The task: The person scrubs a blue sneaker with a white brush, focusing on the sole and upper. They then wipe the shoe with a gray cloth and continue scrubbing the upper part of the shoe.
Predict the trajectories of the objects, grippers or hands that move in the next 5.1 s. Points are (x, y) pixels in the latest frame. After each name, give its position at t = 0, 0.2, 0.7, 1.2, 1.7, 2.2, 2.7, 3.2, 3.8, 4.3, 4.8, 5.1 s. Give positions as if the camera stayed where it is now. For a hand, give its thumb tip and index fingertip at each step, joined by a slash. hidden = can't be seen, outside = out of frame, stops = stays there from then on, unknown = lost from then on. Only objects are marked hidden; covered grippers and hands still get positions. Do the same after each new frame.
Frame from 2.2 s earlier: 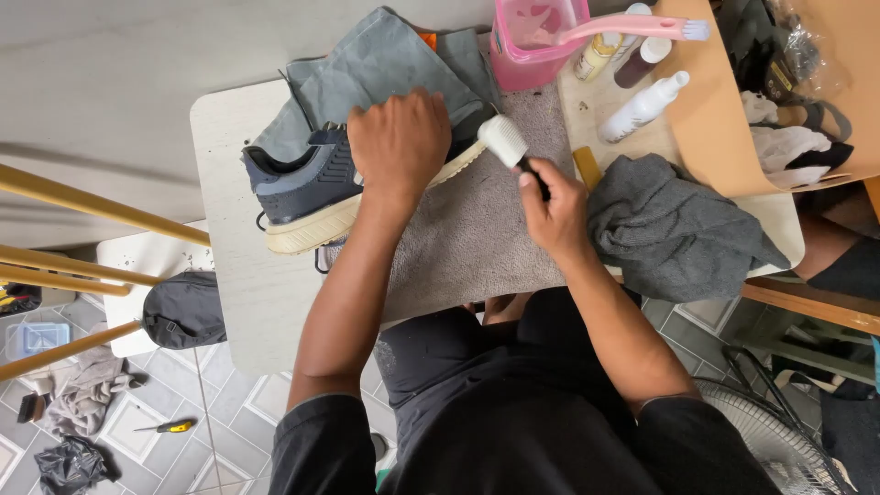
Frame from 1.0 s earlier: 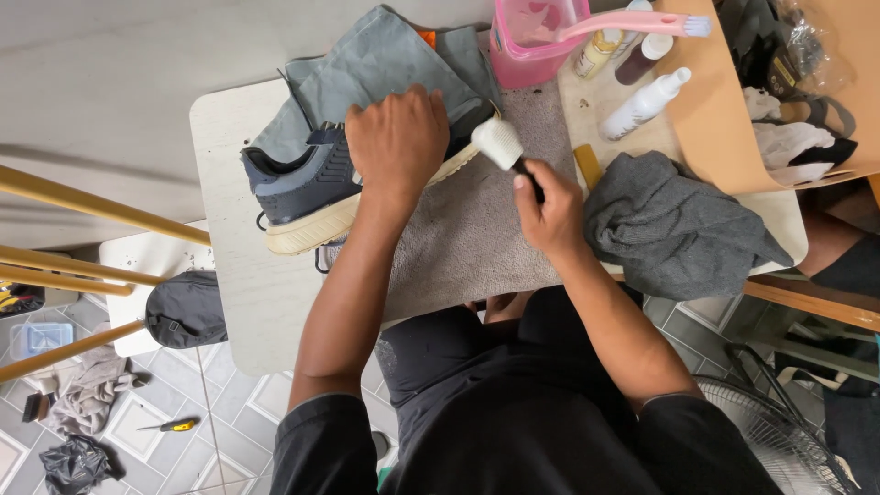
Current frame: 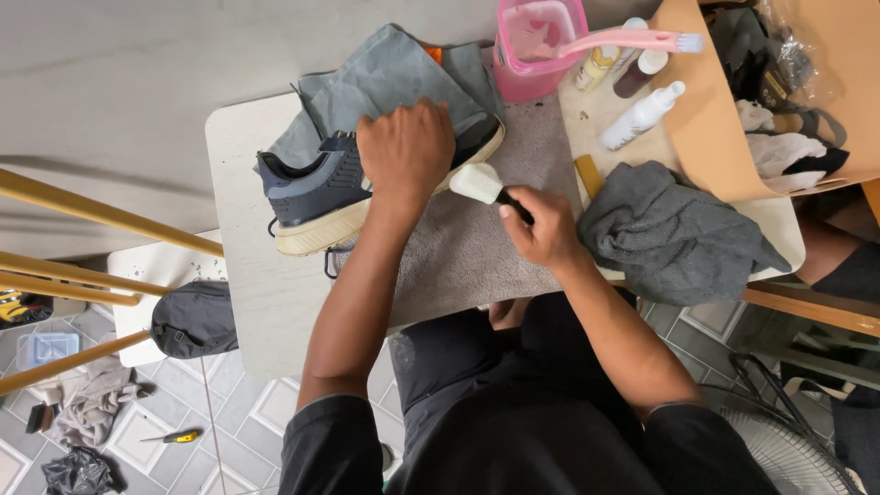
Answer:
white brush with black handle: (494, 193) (504, 177) (496, 187) (497, 186) (502, 179) (497, 183) (507, 170) (506, 171) (517, 161) (497, 177) (510, 163) (589, 57)
left hand: (438, 109)/(428, 135) (435, 108)/(428, 135) (435, 108)/(427, 136) (437, 107)/(427, 135) (433, 108)/(425, 135) (434, 108)/(427, 137) (434, 106)/(426, 137) (433, 109)/(425, 138) (447, 125)/(420, 153) stops
right hand: (504, 204)/(499, 206) (514, 192)/(506, 195) (506, 199)/(501, 203) (506, 199)/(501, 203) (512, 192)/(505, 194) (507, 198)/(500, 200) (518, 187)/(508, 187) (516, 189)/(510, 186) (524, 180)/(516, 177) (508, 197)/(505, 192) (519, 182)/(509, 184) (593, 85)/(593, 97)

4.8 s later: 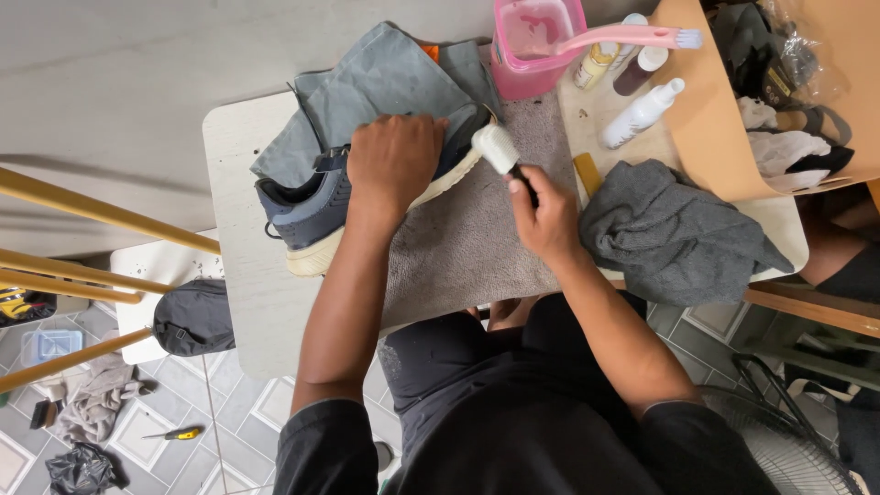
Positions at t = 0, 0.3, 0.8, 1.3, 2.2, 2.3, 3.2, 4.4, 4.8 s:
white brush with black handle: (507, 162) (587, 54) (561, 34) (552, 68) (474, 201) (503, 160) (490, 178) (520, 143) (522, 140)
right hand: (517, 181)/(507, 183) (592, 83)/(591, 95) (579, 48)/(572, 83) (565, 91)/(564, 119) (486, 209)/(493, 214) (512, 178)/(515, 184) (496, 195)/(500, 201) (525, 165)/(519, 176) (530, 159)/(518, 169)

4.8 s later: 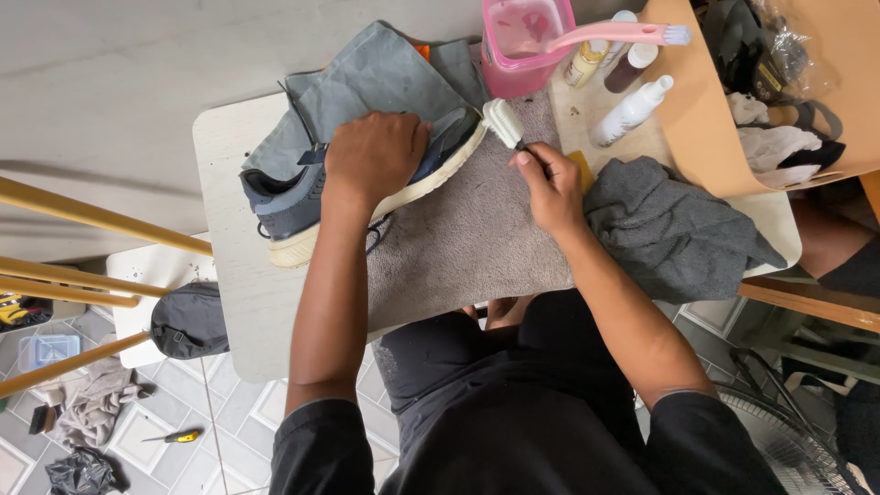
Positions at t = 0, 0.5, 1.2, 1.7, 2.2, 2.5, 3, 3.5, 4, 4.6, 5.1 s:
white brush with black handle: (514, 138) (507, 151) (504, 160) (485, 176) (468, 191) (442, 218) (526, 154) (538, 30) (552, 39) (556, 59) (450, 196)
right hand: (522, 157)/(510, 167) (511, 166)/(503, 175) (509, 172)/(504, 185) (492, 187)/(493, 199) (473, 208)/(475, 211) (453, 229)/(459, 230) (527, 180)/(514, 190) (556, 59)/(547, 13) (568, 68)/(562, 40) (582, 81)/(556, 93) (471, 211)/(461, 193)

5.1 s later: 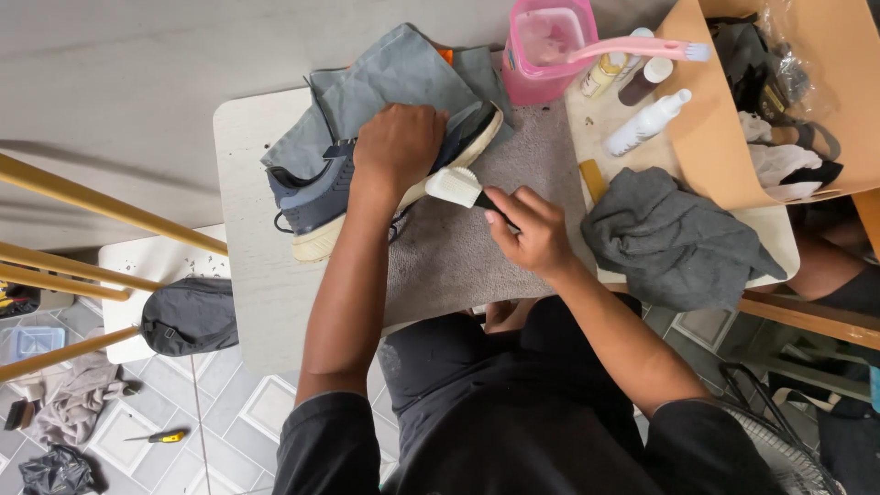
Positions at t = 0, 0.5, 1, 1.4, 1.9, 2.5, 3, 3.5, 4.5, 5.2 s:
white brush with black handle: (472, 195) (459, 206) (479, 193) (527, 132) (523, 142) (531, 129) (523, 144) (512, 157) (497, 169) (515, 147)
right hand: (491, 211)/(482, 192) (478, 223)/(470, 203) (494, 211)/(488, 192) (540, 148)/(530, 134) (532, 156)/(519, 148) (539, 149)/(529, 142) (532, 159)/(524, 155) (523, 171)/(516, 169) (511, 185)/(506, 181) (526, 167)/(521, 159)

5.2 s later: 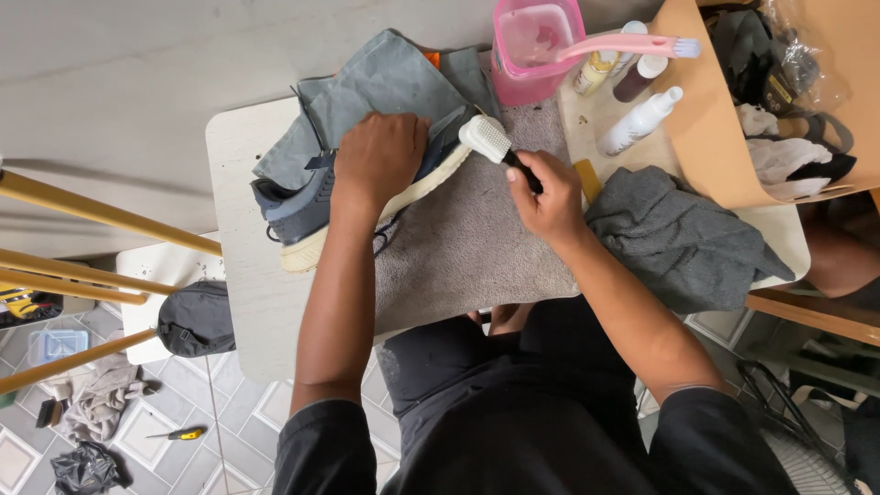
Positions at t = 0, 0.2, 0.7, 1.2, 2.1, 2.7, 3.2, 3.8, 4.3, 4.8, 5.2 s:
blue sneaker with cream sole: (346, 190) (346, 190) (346, 190) (347, 189) (346, 188) (358, 165) (378, 137) (360, 124) (371, 130) (367, 148) (375, 149)
white brush with black handle: (500, 151) (493, 160) (513, 138) (516, 138) (515, 138) (560, 44) (552, 53) (480, 54) (486, 71) (495, 123) (500, 113)
left hand: (424, 122)/(408, 152) (423, 121)/(407, 151) (424, 122)/(406, 154) (426, 126)/(410, 156) (426, 127)/(404, 157) (410, 111)/(379, 132) (388, 100)/(367, 132) (313, 66)/(320, 47) (369, 109)/(368, 65) (426, 219)/(400, 84) (426, 212)/(408, 86)
right hand: (512, 171)/(507, 163) (506, 176)/(502, 172) (523, 157)/(511, 158) (525, 157)/(515, 162) (526, 156)/(513, 160) (560, 60)/(574, 76) (571, 79)/(563, 107) (506, 65)/(510, 89) (508, 77)/(506, 99) (515, 116)/(521, 128) (523, 109)/(537, 121)

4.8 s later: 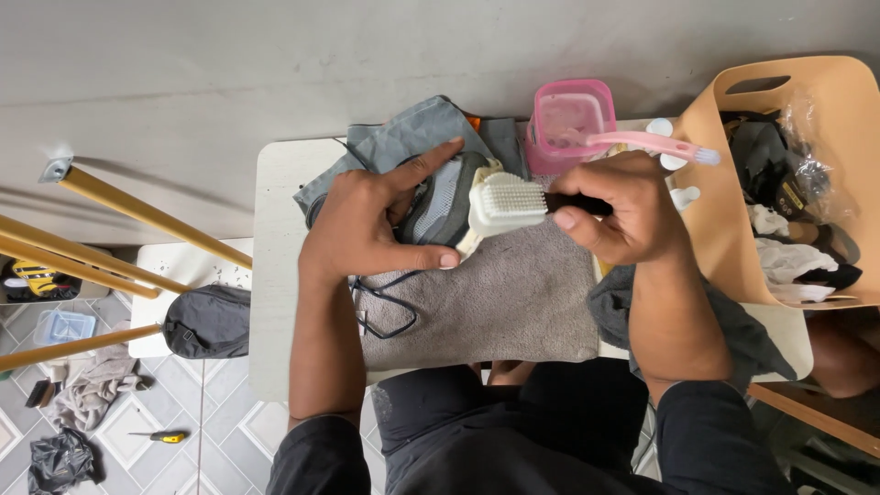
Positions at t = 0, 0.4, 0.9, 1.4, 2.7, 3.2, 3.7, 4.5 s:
blue sneaker with cream sole: (415, 206) (422, 208) (414, 201) (416, 213) (414, 212) (419, 216) (424, 221) (430, 220)
white brush with black handle: (533, 203) (540, 196) (522, 184) (518, 193) (524, 207) (533, 180) (533, 206) (537, 192)
left hand: (458, 277)/(454, 155) (458, 270)/(460, 157) (458, 260)/(446, 135) (480, 272)/(470, 155) (477, 269)/(466, 154) (486, 272)/(472, 157) (494, 275)/(486, 162) (500, 271)/(492, 161)
right hand: (554, 202)/(556, 211) (561, 197)/(572, 207) (542, 186)/(548, 199) (543, 206)/(549, 205) (549, 214)/(554, 212) (557, 191)/(568, 194) (557, 212)/(567, 214) (565, 200)/(581, 204)

